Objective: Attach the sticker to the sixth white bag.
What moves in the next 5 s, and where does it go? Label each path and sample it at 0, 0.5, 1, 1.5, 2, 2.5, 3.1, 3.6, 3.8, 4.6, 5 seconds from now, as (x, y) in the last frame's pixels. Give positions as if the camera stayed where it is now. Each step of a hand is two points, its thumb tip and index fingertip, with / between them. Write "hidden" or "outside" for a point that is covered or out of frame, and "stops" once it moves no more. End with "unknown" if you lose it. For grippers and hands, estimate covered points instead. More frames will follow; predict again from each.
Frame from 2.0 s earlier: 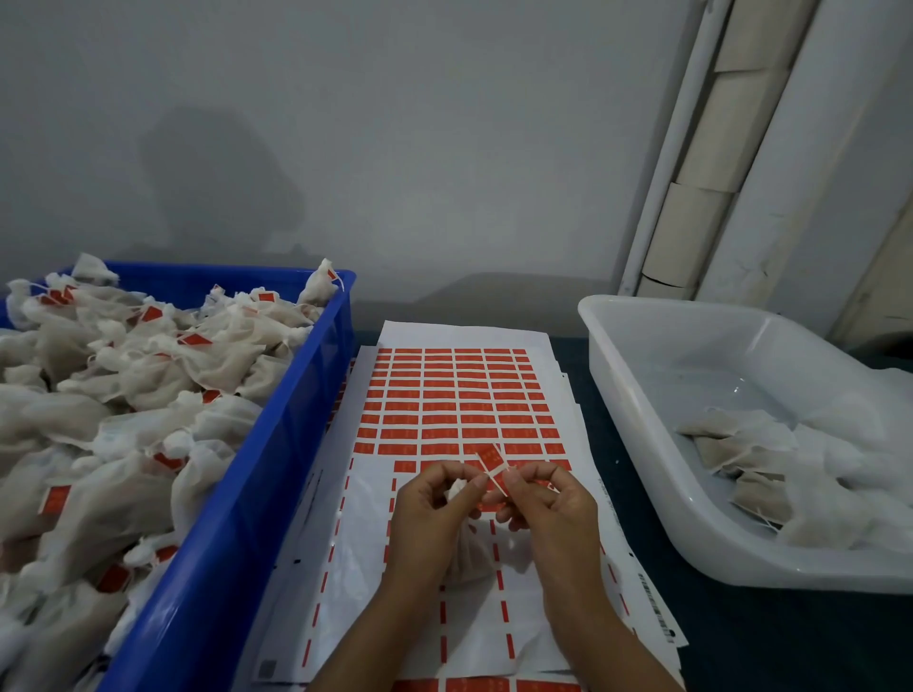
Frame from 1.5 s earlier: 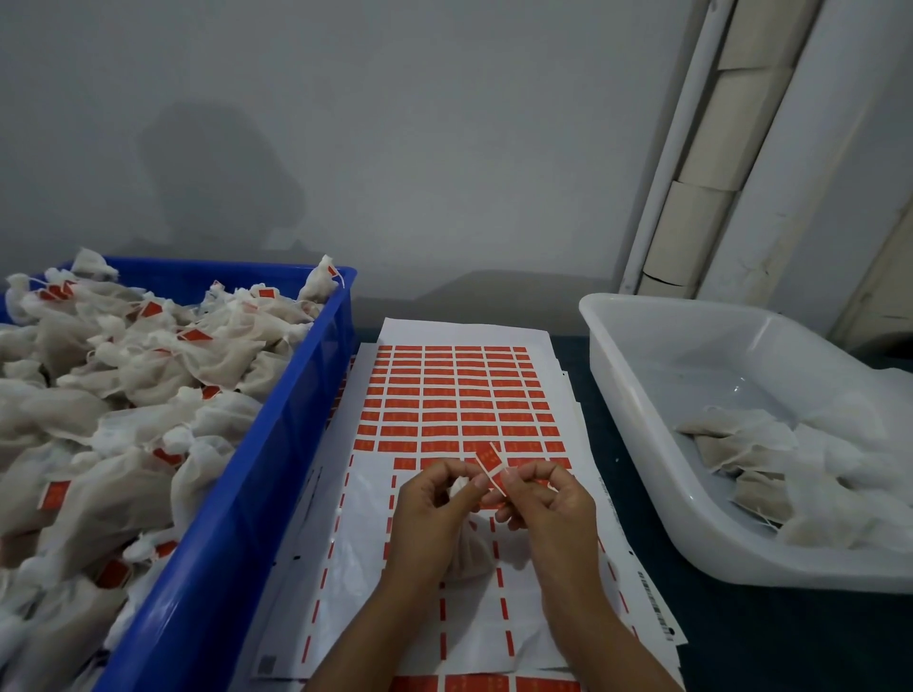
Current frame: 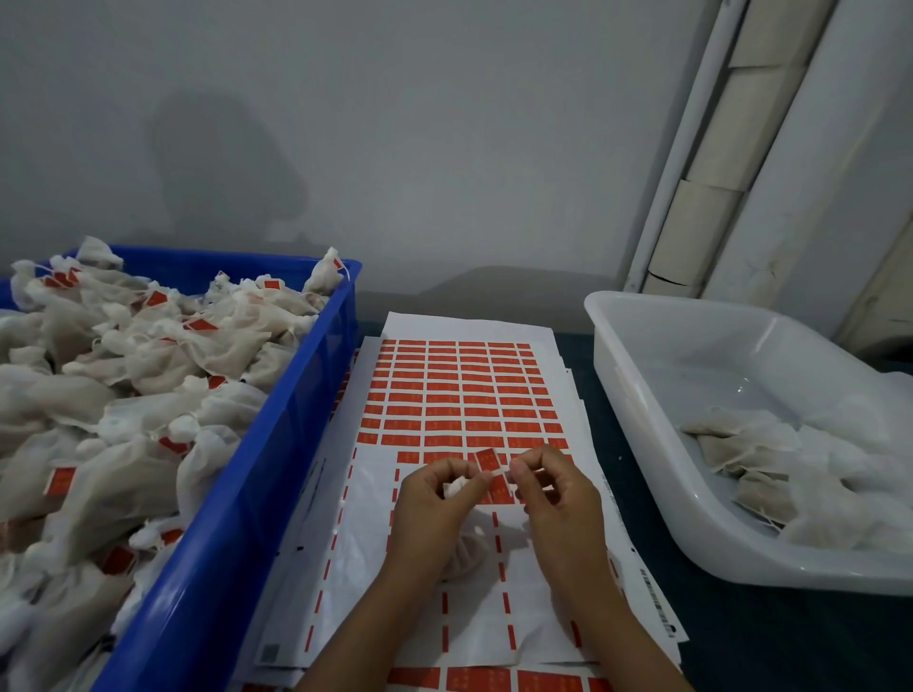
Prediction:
red sticker: (491, 469) (489, 468) (490, 469) (496, 488) (501, 482) (491, 477) (501, 483) stops
left hand: (488, 465)/(491, 471) (489, 464)/(487, 470) (489, 464)/(486, 470) (466, 455)/(483, 474) (484, 465)/(484, 474) (475, 462)/(475, 469) (490, 471)/(493, 476) (492, 473)/(499, 473) (487, 466)/(498, 471) (492, 470)/(501, 478) (481, 461)/(495, 480)
right hand: (514, 458)/(507, 473) (509, 460)/(505, 472) (492, 470)/(495, 468) (518, 460)/(512, 444) (509, 469)/(504, 456) (507, 481)/(502, 475) (506, 471)/(504, 475) (503, 472)/(510, 479) (506, 472)/(511, 479) (501, 473)/(507, 477) (504, 473)/(503, 481)

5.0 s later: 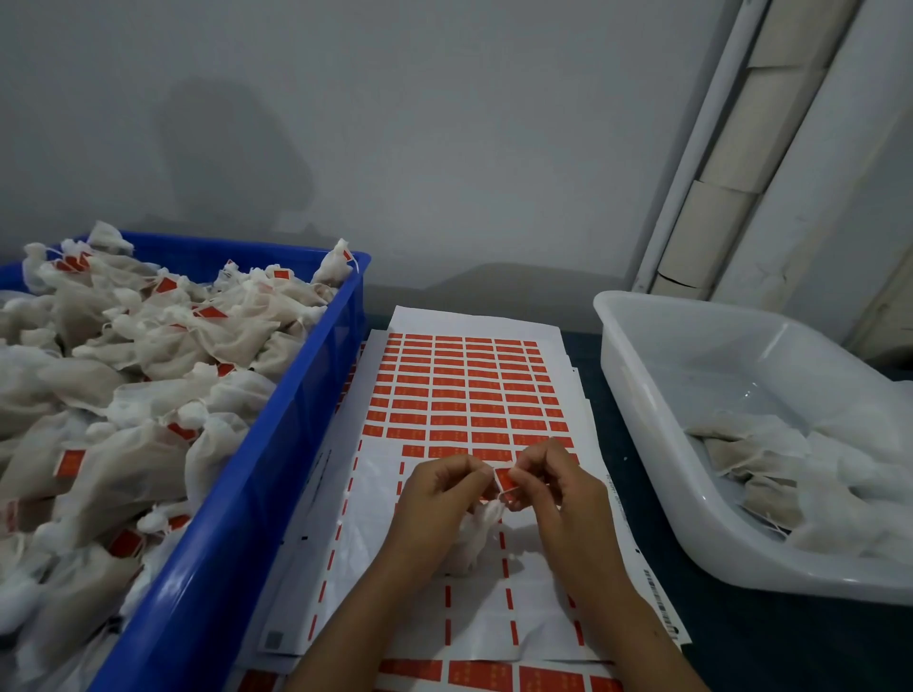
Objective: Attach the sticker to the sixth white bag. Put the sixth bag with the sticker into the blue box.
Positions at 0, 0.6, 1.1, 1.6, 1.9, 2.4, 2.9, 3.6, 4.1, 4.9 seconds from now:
white drawstring bag: (475, 537) (478, 544) (474, 544) (477, 545) (479, 548) (466, 539) (459, 491) (163, 288) (89, 306) (159, 344)
red sticker: (505, 479) (508, 477) (500, 480) (502, 481) (501, 479) (518, 478) (493, 468) (320, 376) (199, 312) (199, 312)
left hand: (487, 456)/(501, 476) (523, 483)/(521, 493) (510, 480)/(513, 493) (511, 485)/(517, 500) (511, 486)/(518, 501) (473, 497)/(463, 488) (471, 496)/(457, 478) (214, 300)/(196, 331) (176, 340)/(46, 315) (486, 467)/(478, 462)
right hand: (510, 469)/(510, 477) (511, 470)/(511, 475) (500, 474)/(508, 459) (512, 470)/(498, 488) (501, 477)/(503, 496) (527, 462)/(507, 477) (525, 470)/(512, 486) (515, 475)/(507, 486) (508, 480)/(500, 492) (532, 459)/(519, 479)

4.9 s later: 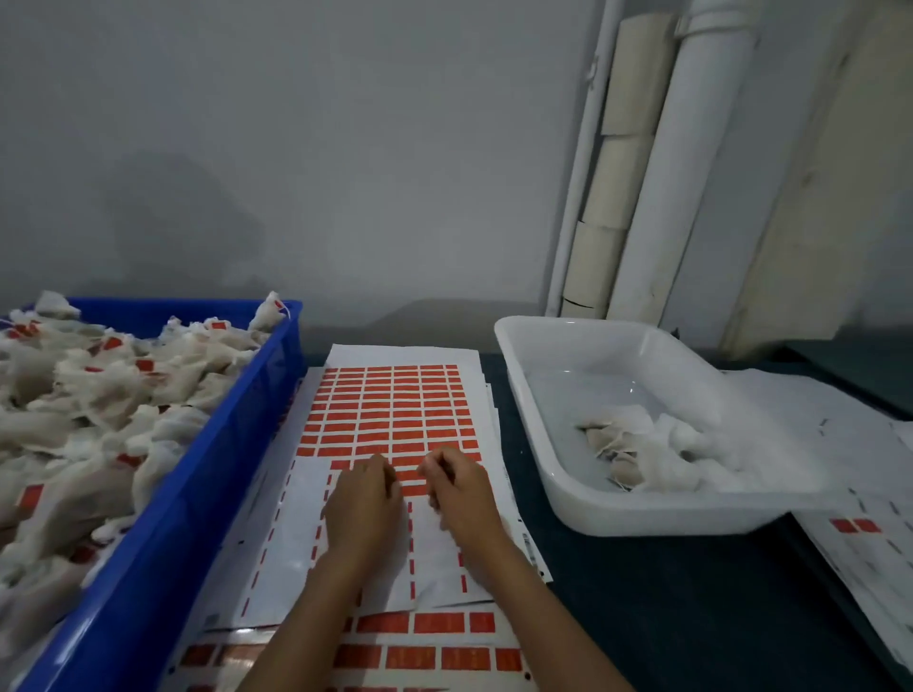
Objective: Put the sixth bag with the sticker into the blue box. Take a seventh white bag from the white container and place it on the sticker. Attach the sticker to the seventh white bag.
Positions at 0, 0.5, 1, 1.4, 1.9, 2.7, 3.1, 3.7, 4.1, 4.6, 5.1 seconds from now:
white drawstring bag: (622, 421) (622, 422) (622, 422) (612, 412) (569, 346) (382, 484) (382, 483) (382, 481) (378, 478) (370, 503) (382, 496)
left hand: (398, 470)/(393, 467) (410, 473)/(406, 474) (410, 473)/(404, 473) (408, 472)/(403, 474) (408, 473)/(407, 477) (373, 447)/(376, 449) (381, 459)/(376, 456) (366, 453)/(367, 454) (365, 455)/(357, 458) (379, 464)/(381, 457) (379, 458)/(374, 458)
right hand: (425, 455)/(416, 472) (561, 369)/(555, 373) (602, 414)/(632, 400) (604, 397)/(610, 396) (600, 310)/(601, 316) (405, 439)/(404, 437) (414, 444)/(405, 451) (404, 448)/(398, 457) (413, 446)/(404, 449) (351, 475)/(360, 443) (374, 468)/(383, 454)

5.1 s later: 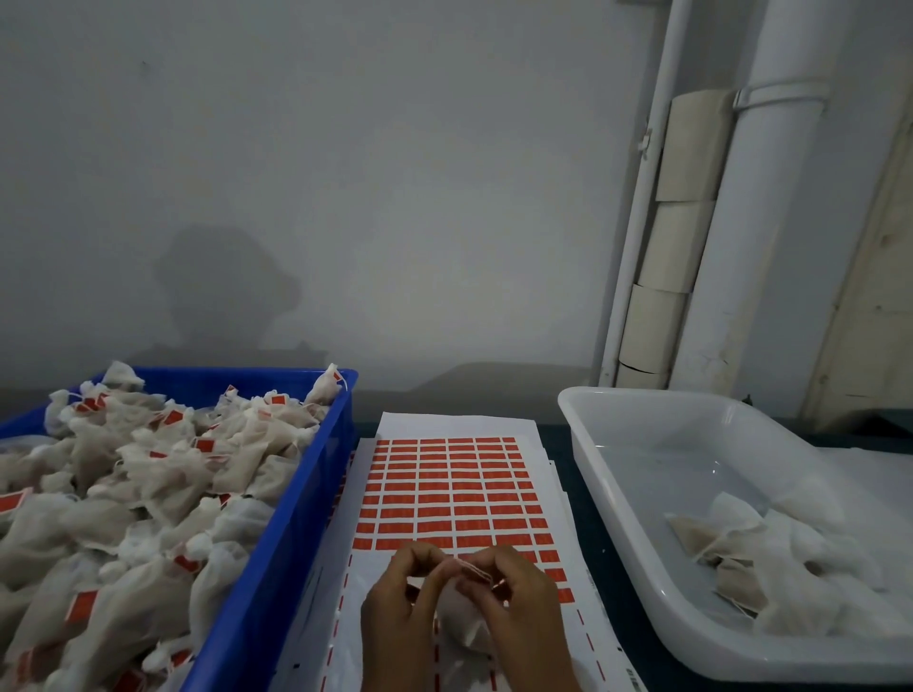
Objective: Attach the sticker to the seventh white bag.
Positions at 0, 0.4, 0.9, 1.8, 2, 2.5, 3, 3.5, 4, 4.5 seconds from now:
white drawstring bag: (461, 616) (472, 599) (462, 597) (459, 610) (456, 612) (462, 614) (448, 609) (451, 607) (453, 616) (460, 621)
left hand: (454, 563)/(450, 564) (442, 559)/(439, 554) (425, 551)/(428, 556) (484, 564)/(470, 563) (474, 576)/(469, 576) (469, 580)/(474, 576) (469, 561)/(455, 552) (467, 559)/(459, 557) (473, 563)/(469, 560) (478, 569)/(474, 566)
right hand: (448, 576)/(456, 558) (474, 565)/(475, 549) (481, 561)/(484, 555) (471, 564)/(470, 564) (467, 565)/(470, 563) (441, 627)/(467, 596) (472, 563)/(492, 553) (497, 552)/(506, 543) (459, 574)/(462, 565) (463, 585)/(468, 589)

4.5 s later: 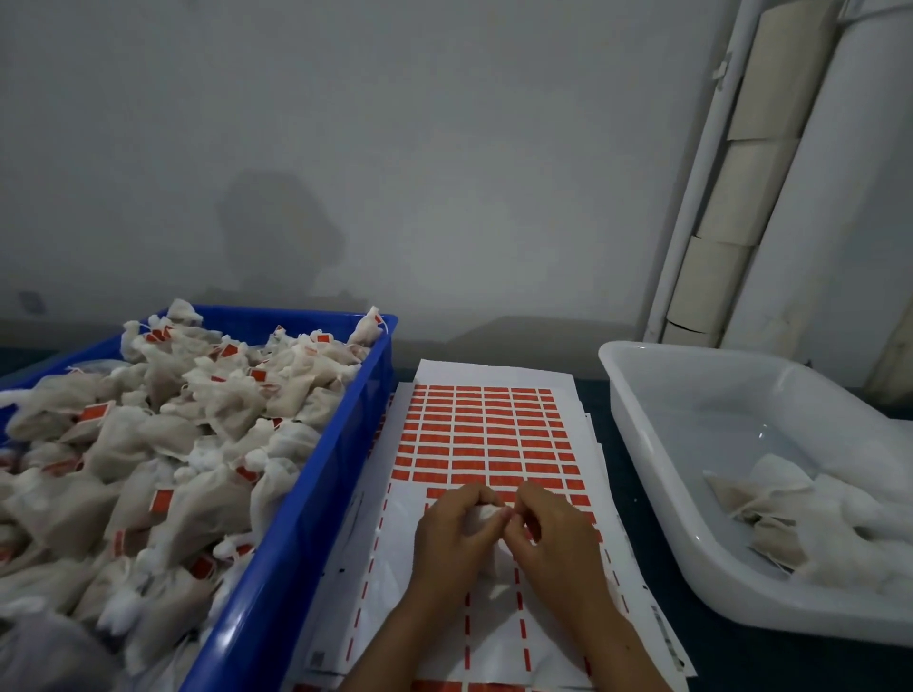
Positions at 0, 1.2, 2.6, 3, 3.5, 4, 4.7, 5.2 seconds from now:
white drawstring bag: (491, 546) (500, 530) (497, 540) (492, 541) (486, 550) (491, 544) (498, 547) (504, 540)
left hand: (510, 503)/(506, 500) (482, 498)/(500, 500) (502, 504)/(498, 496) (496, 500)/(490, 492) (499, 504)/(489, 490) (499, 494)/(479, 468) (515, 512)/(498, 477) (524, 517)/(498, 473)
right hand: (495, 516)/(500, 519) (507, 507)/(510, 488) (494, 513)/(500, 502) (476, 525)/(492, 505) (478, 558)/(480, 523) (488, 556)/(498, 516) (502, 495)/(498, 507) (516, 485)/(496, 484)

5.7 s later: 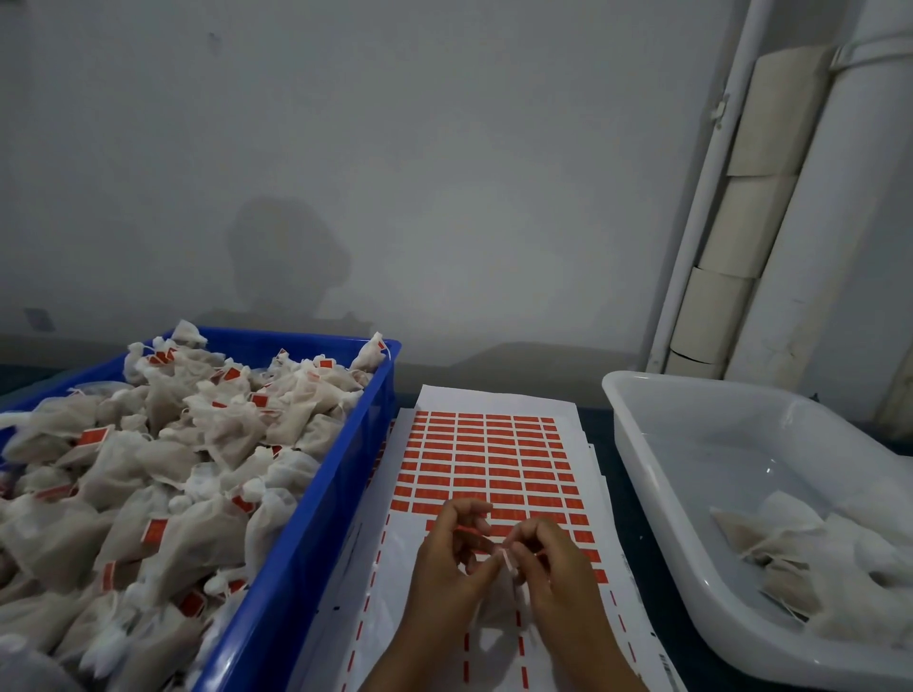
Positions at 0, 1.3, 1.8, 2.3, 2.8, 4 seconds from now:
white drawstring bag: (502, 585) (499, 576) (504, 569) (497, 572) (495, 589) (455, 552)
left hand: (516, 545)/(491, 508) (501, 544)/(493, 512) (507, 541)/(505, 525) (507, 539)/(505, 530) (502, 535)/(496, 537) (461, 517)/(476, 511)
right hand: (504, 536)/(503, 542) (508, 539)/(503, 543) (506, 542)/(516, 537) (506, 553)/(505, 537) (520, 546)/(539, 540) (592, 537)/(598, 510)

